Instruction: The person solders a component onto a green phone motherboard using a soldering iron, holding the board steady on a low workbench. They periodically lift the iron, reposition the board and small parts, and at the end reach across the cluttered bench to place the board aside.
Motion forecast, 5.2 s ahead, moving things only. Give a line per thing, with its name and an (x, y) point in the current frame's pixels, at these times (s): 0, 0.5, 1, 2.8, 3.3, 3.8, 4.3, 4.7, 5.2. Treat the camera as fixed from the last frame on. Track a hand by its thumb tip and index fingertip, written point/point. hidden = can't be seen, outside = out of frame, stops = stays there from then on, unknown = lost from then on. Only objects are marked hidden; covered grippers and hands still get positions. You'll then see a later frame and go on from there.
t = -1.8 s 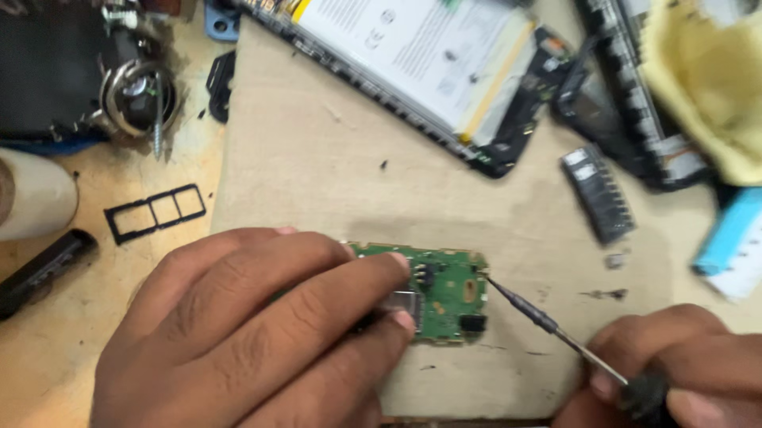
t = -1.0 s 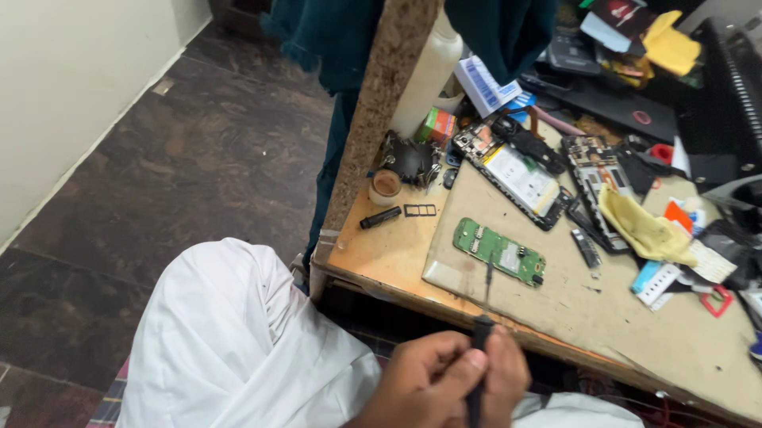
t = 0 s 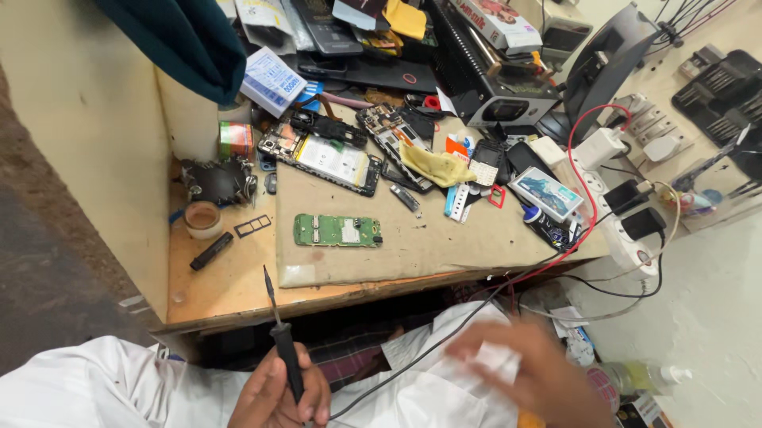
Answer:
black-handled soldering iron: (283, 339) (276, 351) (238, 334) hidden (253, 357) (258, 350) (252, 343) (250, 336) (250, 331)
metal razor blade: hidden hidden hidden hidden (234, 287) (223, 283) (229, 252) (221, 268) (224, 268)
yellow cloth: (436, 165) (428, 158) (448, 154) stops
black plastic phone frame: (407, 175) (407, 175) (395, 167) hidden (454, 184) stops
left hand: (276, 356)/(310, 356) (271, 355)/(302, 350) (230, 348)/(263, 346) unknown
right hand: (456, 350)/(446, 347) (417, 184)/(425, 150) (387, 187)/(385, 169) (402, 165)/(409, 157) (254, 294)/(240, 282) (245, 272)/(228, 265) (227, 257)/(220, 248) (242, 255)/(231, 249) (241, 249)/(233, 238)

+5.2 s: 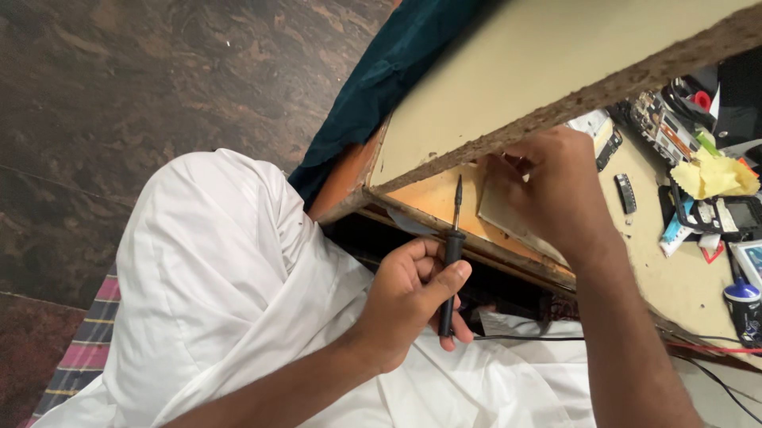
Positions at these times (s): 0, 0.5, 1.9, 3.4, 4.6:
black-handled soldering iron: (452, 250) (454, 255) (458, 257) (459, 257) (465, 263)
left hand: (465, 269)/(463, 268) (452, 260)/(476, 269) (479, 273)/(470, 278) (462, 260)/(470, 281) (454, 262)/(478, 290)

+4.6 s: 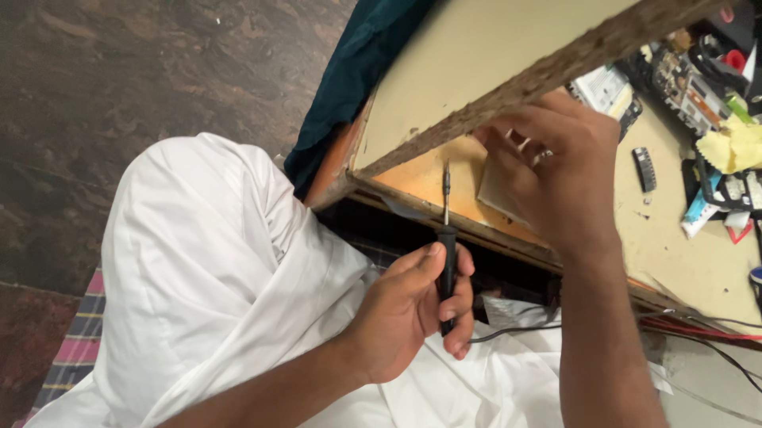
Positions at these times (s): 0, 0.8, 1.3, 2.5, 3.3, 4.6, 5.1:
black-handled soldering iron: (446, 244) (427, 235) hidden (424, 254) (423, 256) (407, 258) (410, 259)
metal razor blade: hidden (479, 141) (484, 143) (453, 166) (433, 169) hidden hidden
left hand: (434, 244)/(462, 274) (423, 241)/(447, 255) unknown
right hand: (481, 146)/(474, 133) (495, 148)/(496, 131) (497, 150)/(497, 136) (465, 167)/(468, 150) (448, 171)/(447, 150) (425, 165)/(420, 150) (441, 166)/(436, 148)

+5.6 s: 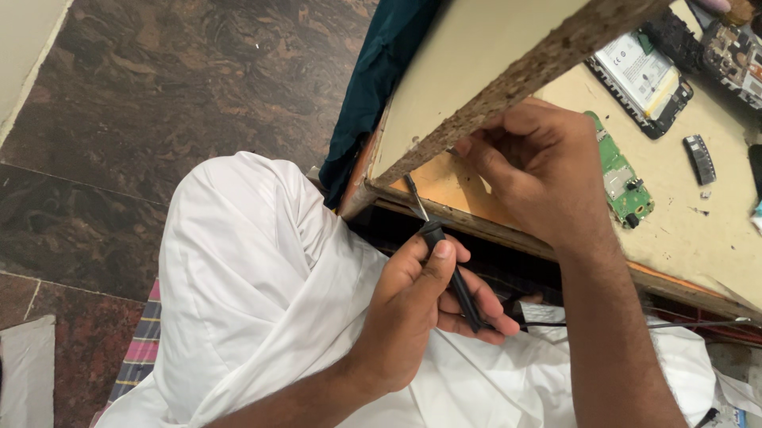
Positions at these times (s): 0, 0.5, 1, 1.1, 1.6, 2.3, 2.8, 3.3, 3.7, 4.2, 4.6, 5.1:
black-handled soldering iron: (437, 243) (437, 239) (453, 252) (451, 253) (465, 271) stops
left hand: (439, 240)/(461, 261) (438, 237)/(463, 260) (455, 251)/(475, 274) (454, 254)/(474, 275) (478, 275)/(483, 293) (475, 270)/(483, 292) (470, 269)/(486, 290) (468, 271)/(487, 292) (465, 270)/(486, 292) (465, 269)/(488, 289) (464, 270)/(487, 292) (464, 274)/(486, 296)
right hand: (465, 143)/(468, 135) (464, 141)/(466, 132) (469, 149)/(472, 139) (476, 146)/(478, 137) (533, 157)/(535, 139) (534, 163)/(536, 156) (533, 165)/(535, 159) (534, 165)/(533, 158) (532, 165)/(534, 158) (532, 161)/(532, 156) (531, 164)/(531, 157) (532, 168)/(532, 160)

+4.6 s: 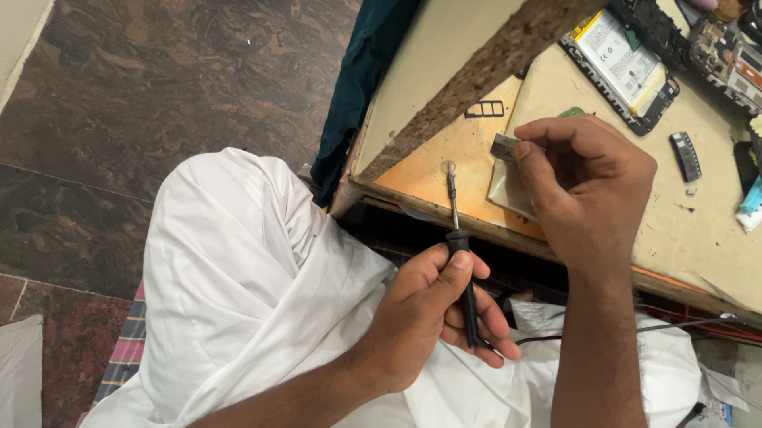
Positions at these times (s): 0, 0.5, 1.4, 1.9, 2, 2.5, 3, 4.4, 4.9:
black-handled soldering iron: (458, 251) (460, 252) (455, 257) (457, 261) (457, 262) (459, 265) (469, 286) (613, 315) (652, 292)
metal razor blade: (505, 147) (505, 149) (457, 167) (463, 167) (476, 160) (476, 174) (491, 165) (515, 174) (515, 174)
left hand: (457, 250)/(480, 274) (457, 254)/(480, 277) (453, 259)/(477, 282) (456, 262)/(477, 286) (456, 263)/(477, 286) (457, 265)/(478, 289) (473, 288)/(488, 307) (650, 340)/(645, 355) (688, 334)/(632, 395)
right hand: (524, 143)/(524, 135) (525, 147)/(525, 139) (480, 172)/(475, 152) (489, 169)/(487, 161) (496, 165)/(495, 159) (501, 173)/(495, 169) (511, 168)/(512, 162) (557, 361)/(601, 301) (683, 348)/(721, 294)

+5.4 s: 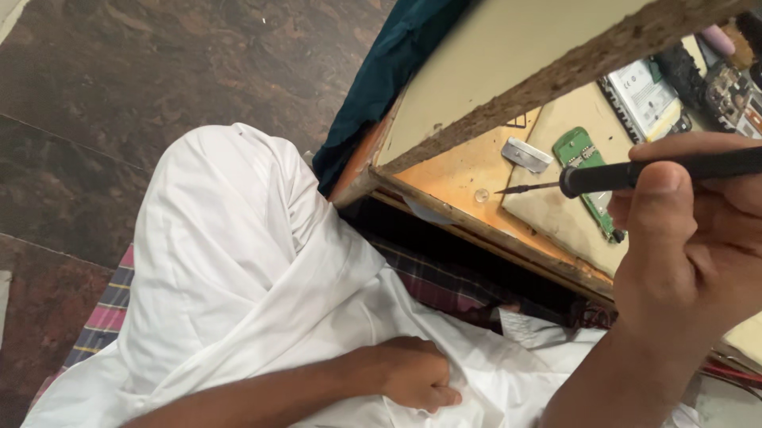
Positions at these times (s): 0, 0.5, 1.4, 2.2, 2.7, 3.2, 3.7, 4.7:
black-handled soldering iron: (607, 178) (596, 186) (587, 189) (593, 185) (596, 228) (565, 257) (549, 257) (539, 255)
right hand: (659, 170)/(647, 178) (628, 174)/(623, 176) (615, 173)/(612, 178) (636, 177)/(631, 182) (635, 237)/(629, 231) (595, 273)/(590, 267) (579, 274)/(569, 272) (582, 269)/(557, 283)

